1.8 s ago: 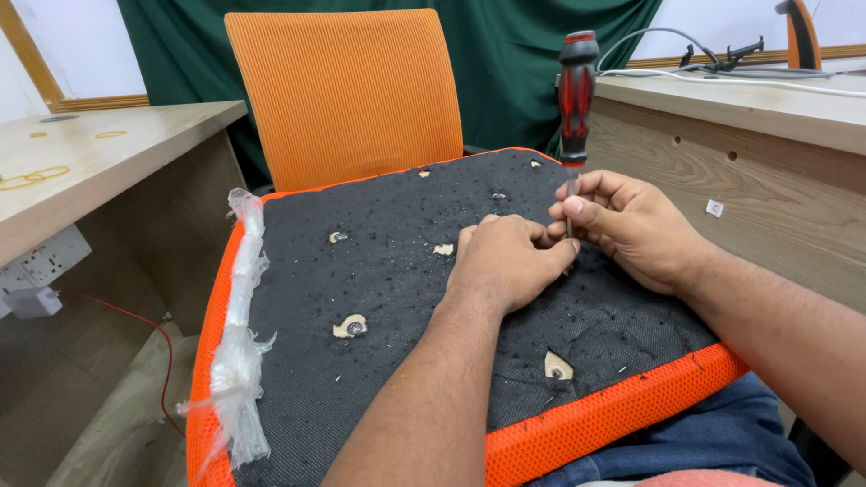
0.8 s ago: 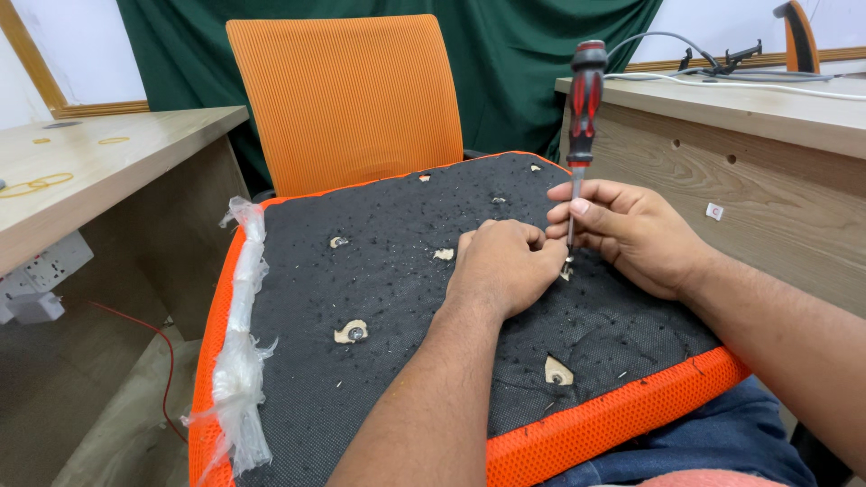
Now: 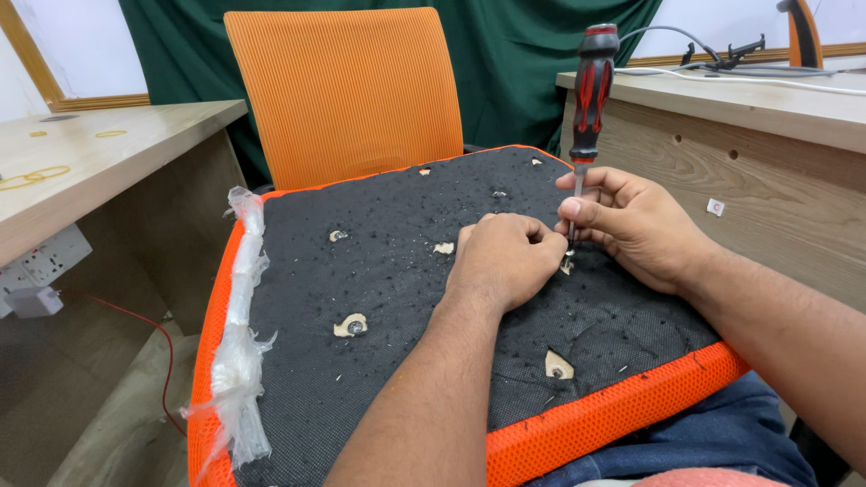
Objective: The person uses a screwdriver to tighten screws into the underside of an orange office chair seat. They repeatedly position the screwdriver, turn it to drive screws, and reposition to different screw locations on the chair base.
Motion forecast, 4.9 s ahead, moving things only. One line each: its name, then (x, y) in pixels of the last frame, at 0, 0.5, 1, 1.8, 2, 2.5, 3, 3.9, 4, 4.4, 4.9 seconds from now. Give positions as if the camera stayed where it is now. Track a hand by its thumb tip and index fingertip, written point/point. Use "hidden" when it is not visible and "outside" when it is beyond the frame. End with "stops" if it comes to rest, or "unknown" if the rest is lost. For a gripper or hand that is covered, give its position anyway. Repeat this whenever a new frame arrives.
left hand: (553, 243)/(554, 247) (562, 232)/(551, 252) (589, 260)/(565, 258) (579, 266)/(558, 260) stops
right hand: (573, 202)/(559, 186) (572, 201)/(555, 203) (578, 196)/(558, 187) (581, 195)/(559, 188) (575, 203)/(556, 195) (577, 200)/(564, 192) (577, 196)/(561, 190) (579, 202)/(560, 196) (574, 203)/(561, 194) (581, 199)/(561, 200) (585, 198)/(560, 185)

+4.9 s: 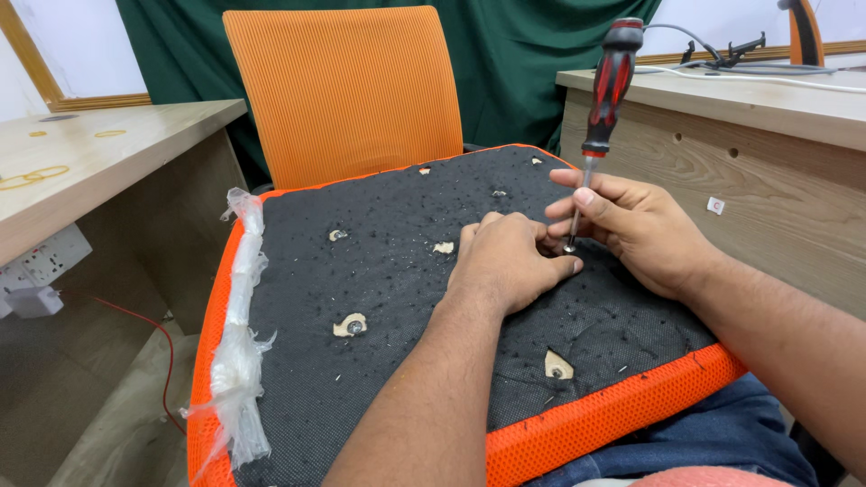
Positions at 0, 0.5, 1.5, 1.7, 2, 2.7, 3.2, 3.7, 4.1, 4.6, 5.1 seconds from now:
red and black screwdriver: (599, 127) (594, 125) (600, 143) (652, 142) (663, 146) (645, 142) (624, 130) (619, 130) (629, 125) (606, 129) (610, 124)
left hand: (581, 271)/(556, 255) (580, 269)/(557, 255) (576, 266)/(550, 261) (577, 267)/(551, 263) (580, 267)/(563, 260) (584, 265)/(552, 272) (586, 271)/(549, 275) (588, 270)/(559, 249) (585, 266)/(551, 269) (584, 262)/(550, 253) (586, 261)/(563, 243)
right hand: (586, 196)/(561, 183) (585, 193)/(563, 189) (573, 210)/(553, 205) (598, 182)/(580, 194) (620, 167)/(593, 185) (611, 169)/(588, 192) (596, 179)/(584, 191) (592, 181)/(580, 192) (601, 172)/(585, 185) (574, 199)/(560, 189) (580, 193)/(566, 180)

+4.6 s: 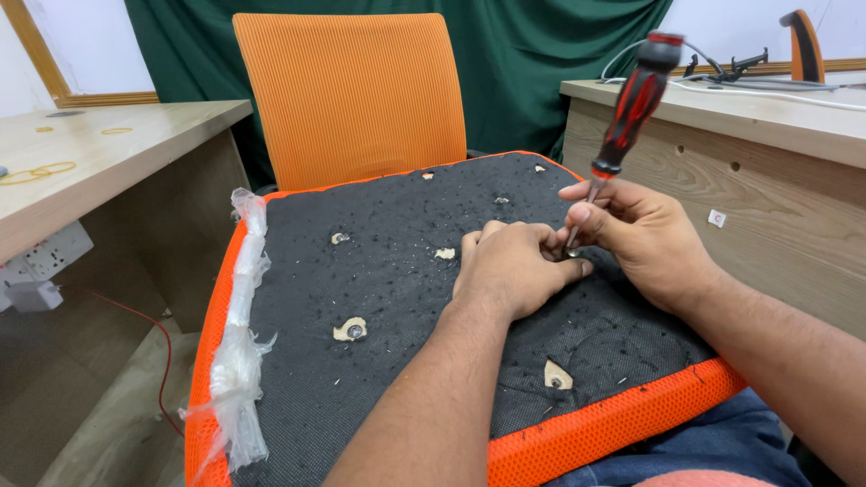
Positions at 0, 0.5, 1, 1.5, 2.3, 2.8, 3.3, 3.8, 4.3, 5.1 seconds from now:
red and black screwdriver: (616, 142) (620, 137) (602, 132) (607, 128) (606, 128) (589, 129) (603, 131) (588, 130) (600, 129) (590, 130)

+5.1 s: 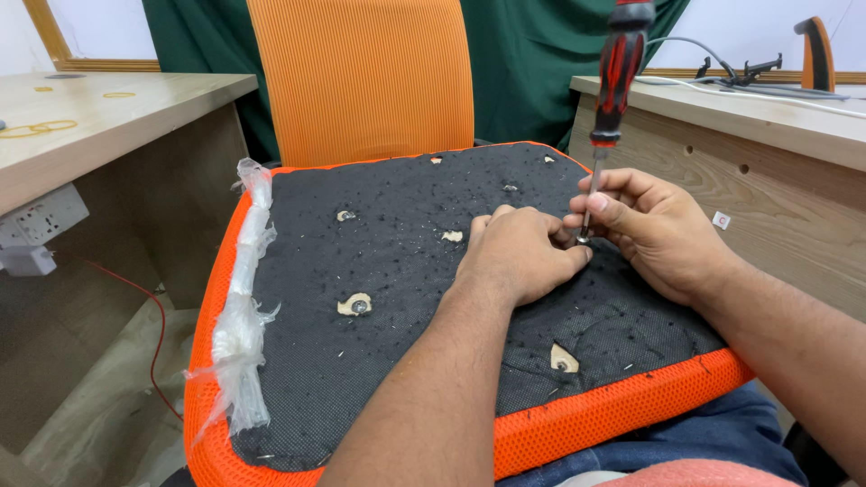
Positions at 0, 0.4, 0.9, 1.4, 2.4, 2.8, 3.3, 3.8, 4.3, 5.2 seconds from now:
red and black screwdriver: (609, 115) (643, 118) (661, 127) (654, 131) (652, 129) (653, 129) (652, 129) (660, 121) (668, 121) (603, 121)
silver screw: (583, 239) (583, 238) (584, 237) (585, 239) (582, 237) (581, 234) (576, 233) (549, 240) (526, 246) (539, 239)
left hand: (588, 259)/(568, 249) (589, 257)/(569, 247) (595, 260)/(572, 260) (601, 272)/(569, 267) (596, 263)/(569, 259) (592, 263)/(567, 260) (593, 262)/(561, 259) (545, 230)/(523, 222) (518, 251)/(498, 246) (524, 265)/(526, 240)
right hand: (599, 199)/(585, 189) (602, 197)/(583, 185) (616, 184)/(600, 173) (612, 187)/(600, 180) (612, 187)/(601, 178) (610, 188)/(600, 179) (609, 189)/(599, 181) (611, 188)/(601, 180) (613, 186)/(604, 178) (566, 214)/(557, 217)

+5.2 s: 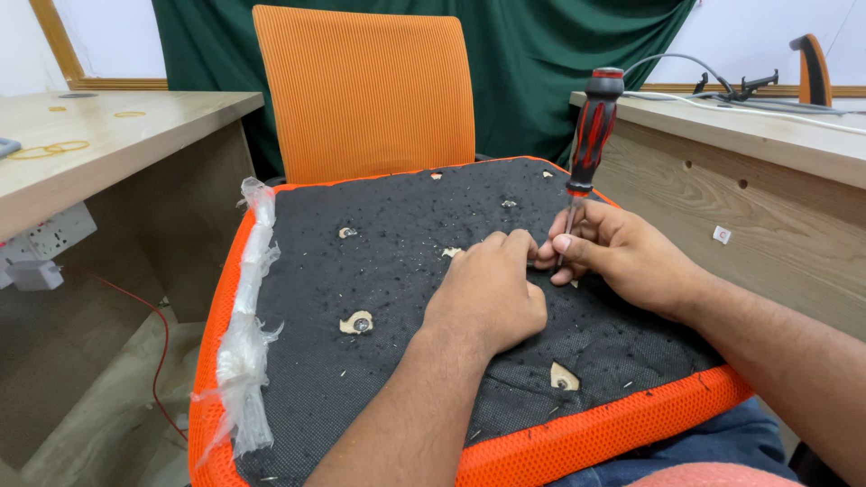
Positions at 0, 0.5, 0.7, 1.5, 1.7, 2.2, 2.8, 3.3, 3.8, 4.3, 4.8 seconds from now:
red and black screwdriver: (583, 166) (574, 172) (569, 182) (445, 270) (421, 265) stops
silver screw: (536, 262) (532, 264) hidden hidden hidden (566, 243) (588, 242) (582, 257) (577, 271) (581, 259) (586, 246)
left hand: (522, 288)/(523, 263) (520, 264)/(536, 249) (525, 262)/(541, 247) (529, 282)/(543, 252) (530, 270)/(538, 249) (532, 280)/(519, 257) (523, 271)/(525, 262) (522, 277)/(526, 262) (528, 282)/(532, 267) (575, 292)/(563, 266) (573, 302)/(572, 277)
right hand: (561, 237)/(553, 240) (560, 240)/(552, 241) (559, 241)/(552, 244) (542, 276)/(538, 265) (542, 270)/(537, 262) (577, 229)/(578, 238) (569, 256)/(571, 255) (571, 269)/(566, 260) (586, 275)/(579, 268) (577, 276)/(574, 262) (598, 244)/(596, 240)

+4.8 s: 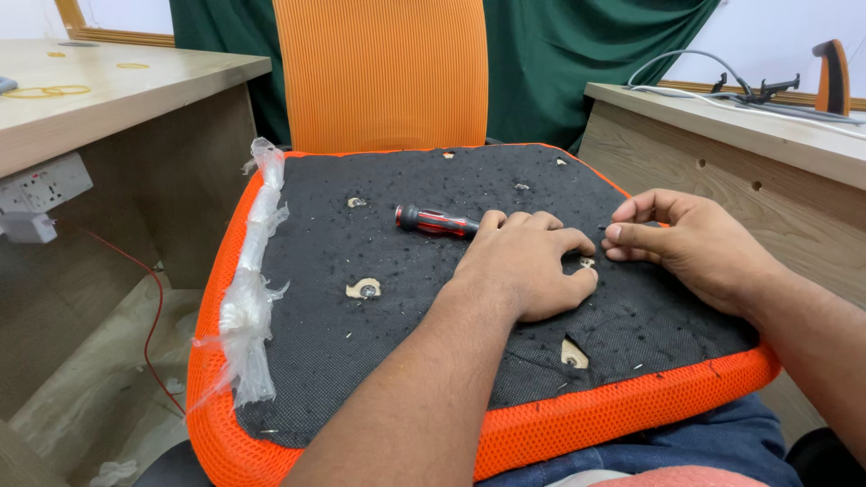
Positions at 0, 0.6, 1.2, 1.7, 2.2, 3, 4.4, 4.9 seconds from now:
silver screw: (604, 229) (608, 237) (577, 259) (603, 236) hidden hidden hidden hidden
left hand: (588, 281)/(587, 258) (595, 285)/(591, 247) (565, 255)/(564, 246) (579, 272)/(598, 256) (595, 281)/(601, 264) (562, 246)/(547, 237) (602, 263)/(577, 237) (588, 254)/(576, 239)
right hand: (617, 227)/(614, 223) (617, 229)/(623, 225) (584, 269)/(589, 262) (619, 231)/(619, 223) (611, 240)/(614, 234) (571, 249)/(560, 239) (588, 242)/(588, 249) (590, 230)/(574, 210)

